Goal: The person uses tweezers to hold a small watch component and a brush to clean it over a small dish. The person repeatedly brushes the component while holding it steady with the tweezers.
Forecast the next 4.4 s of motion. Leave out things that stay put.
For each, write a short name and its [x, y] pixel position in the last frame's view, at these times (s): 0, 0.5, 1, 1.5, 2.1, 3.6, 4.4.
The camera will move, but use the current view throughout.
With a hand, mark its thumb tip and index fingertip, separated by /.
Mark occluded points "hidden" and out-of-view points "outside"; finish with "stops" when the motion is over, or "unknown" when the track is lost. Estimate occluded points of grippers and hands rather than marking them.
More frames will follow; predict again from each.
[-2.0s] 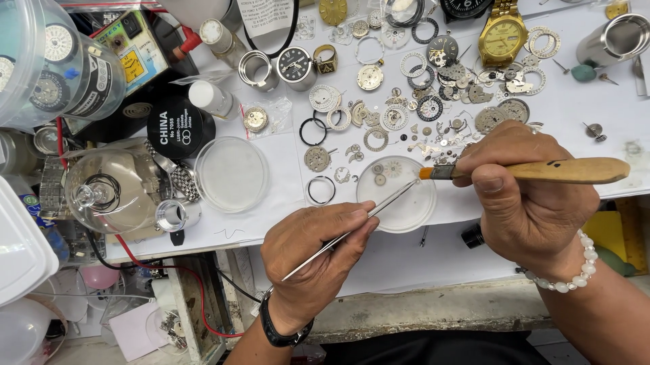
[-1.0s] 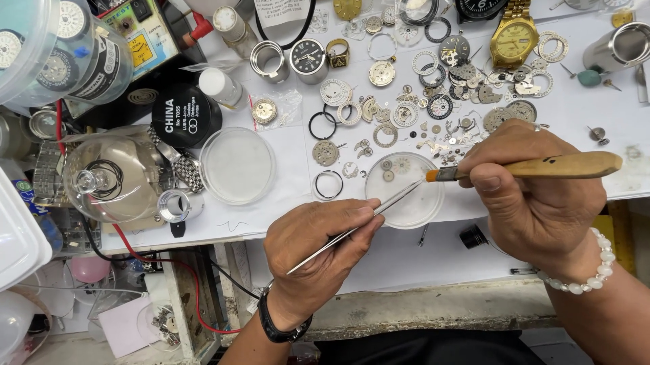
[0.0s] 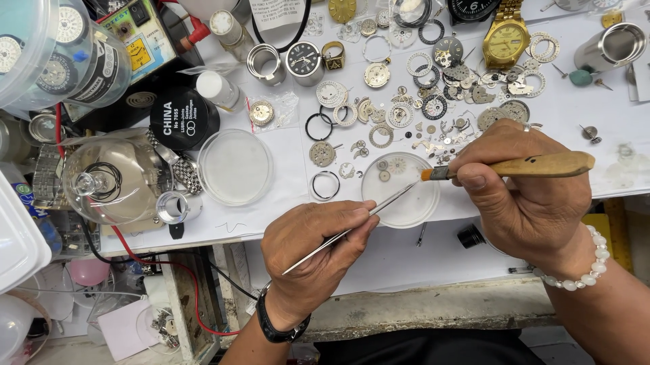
wooden-handled brush: [508, 168] [506, 168] [463, 178] [455, 175] [529, 170] [578, 170] [546, 184]
right hand: [472, 169]/[460, 165] [471, 170]/[460, 166] [431, 182]/[432, 179] [421, 185]/[428, 183] [494, 167]/[481, 168] [568, 163]/[533, 156] [510, 180]/[486, 174]

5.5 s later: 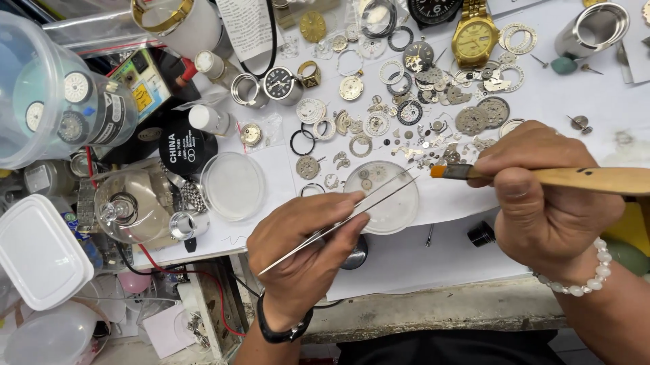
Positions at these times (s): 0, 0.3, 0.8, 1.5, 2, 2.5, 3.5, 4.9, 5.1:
metal tweezers: [336, 224] [326, 226] [329, 223] [326, 227] [324, 224] [327, 224] [310, 246] [357, 226] [368, 210]
wooden-handled brush: [546, 176] [528, 186] [525, 190] [497, 183] [499, 183] [496, 184] [438, 201] [583, 142] [585, 147]
small metal watch gear: [403, 175] [403, 175] [403, 175] [398, 180] [399, 178] [399, 178] [383, 197] [434, 174] [435, 167]
left hand: [366, 217]/[350, 205] [349, 219]/[334, 213] [352, 216]/[341, 211] [351, 220]/[338, 213] [348, 219]/[333, 212] [352, 215]/[338, 211] [336, 235]/[318, 233] [385, 212]/[376, 212] [399, 199]/[389, 195]
right hand: [511, 170]/[489, 161] [491, 180]/[478, 167] [486, 184]/[476, 171] [461, 180]/[451, 170] [462, 178]/[452, 169] [460, 178]/[451, 169] [404, 205]/[411, 201] [574, 131]/[533, 132] [562, 138]/[526, 139]

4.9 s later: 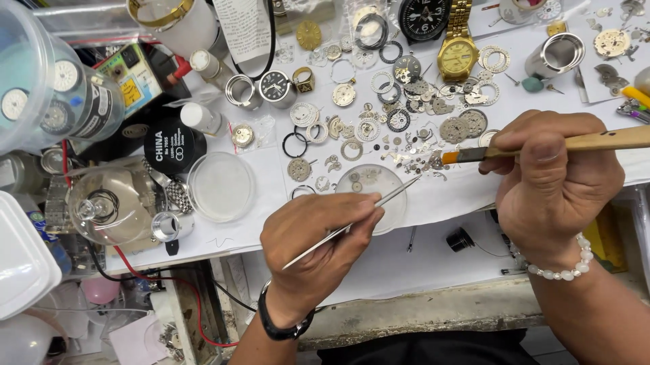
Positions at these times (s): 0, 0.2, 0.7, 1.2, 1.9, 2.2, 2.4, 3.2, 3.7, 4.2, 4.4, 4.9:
metal tweezers: [351, 222] [362, 206] [310, 224] [314, 225] [310, 231] [309, 235] [309, 236] [329, 229] [328, 228] [328, 228] [329, 227] [325, 232]
wooden-handled brush: [554, 147] [555, 151] [530, 163] [519, 174] [480, 192] [413, 193] [462, 185] [511, 184] [512, 185] [511, 185] [511, 185] [491, 190]
left hand: [378, 209]/[371, 208] [392, 196]/[382, 192] [336, 215]/[321, 208] [336, 217]/[323, 211] [334, 223]/[323, 219] [335, 226]/[321, 224] [335, 228]/[322, 225] [353, 220]/[342, 217] [352, 216]/[340, 213] [352, 219]/[340, 215] stops
right hand: [547, 136]/[510, 139] [537, 142]/[505, 145] [527, 156]/[504, 153] [510, 171]/[491, 162] [445, 190]/[437, 180] [385, 196]/[388, 189] [429, 181]/[430, 178] [491, 178]/[470, 170] [491, 179]/[470, 171] [489, 178]/[469, 170] [488, 179]/[468, 171] [454, 186]/[442, 181]

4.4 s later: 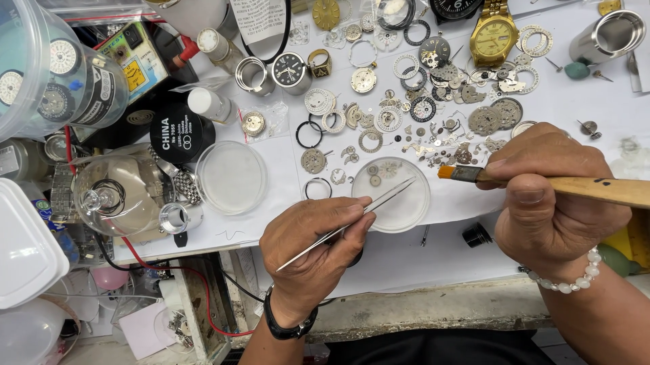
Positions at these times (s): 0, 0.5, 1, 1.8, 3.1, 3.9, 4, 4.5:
metal tweezers: [346, 224] [342, 229] [336, 235] [312, 227] [359, 203] [342, 243] [345, 244] [344, 235]
wooden-handled brush: [551, 185] [529, 189] [485, 192] [462, 190] [448, 192] [458, 206] [462, 201] [458, 192]
left hand: [371, 214]/[359, 211] [366, 215]/[357, 216] [362, 221]/[351, 224] [340, 213]/[323, 208] [350, 230]/[354, 230] [370, 222]/[360, 238] [371, 220]/[360, 240] [374, 219]/[362, 235]
right hand: [527, 177]/[500, 167] [487, 184]/[471, 177] [455, 188]/[447, 182] [426, 196]/[426, 172] [417, 186]/[417, 174] [431, 204]/[423, 198] [436, 197]/[430, 194] [427, 192]/[424, 191]

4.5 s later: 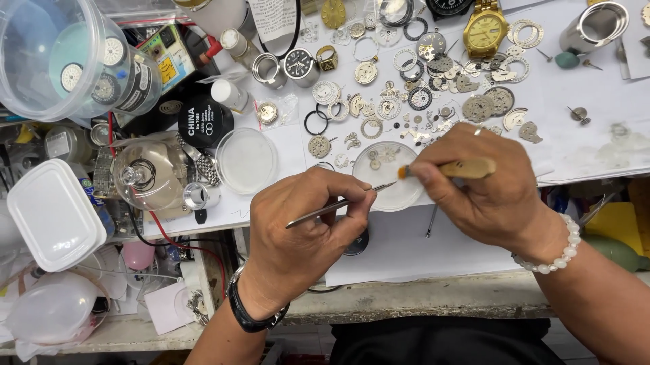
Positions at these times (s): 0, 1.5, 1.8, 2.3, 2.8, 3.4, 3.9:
metal tweezers: [340, 204] [309, 200] [321, 203] [322, 202] [325, 202] [323, 212] [323, 213]
wooden-handled brush: [447, 169] [509, 156] [483, 162] [484, 161] [487, 161] [436, 160] [433, 157]
left hand: [368, 191]/[356, 202] [341, 193]/[326, 177] [345, 197]/[330, 187] [349, 195]/[331, 185] [348, 196]/[335, 190] [347, 204]/[334, 199] [346, 205]/[333, 199]
right hand: [418, 169]/[417, 171] [483, 154]/[469, 139] [459, 158]/[449, 146] [457, 157]/[453, 144] [457, 157]/[454, 144] [399, 168]/[410, 163] [405, 160]/[417, 157]

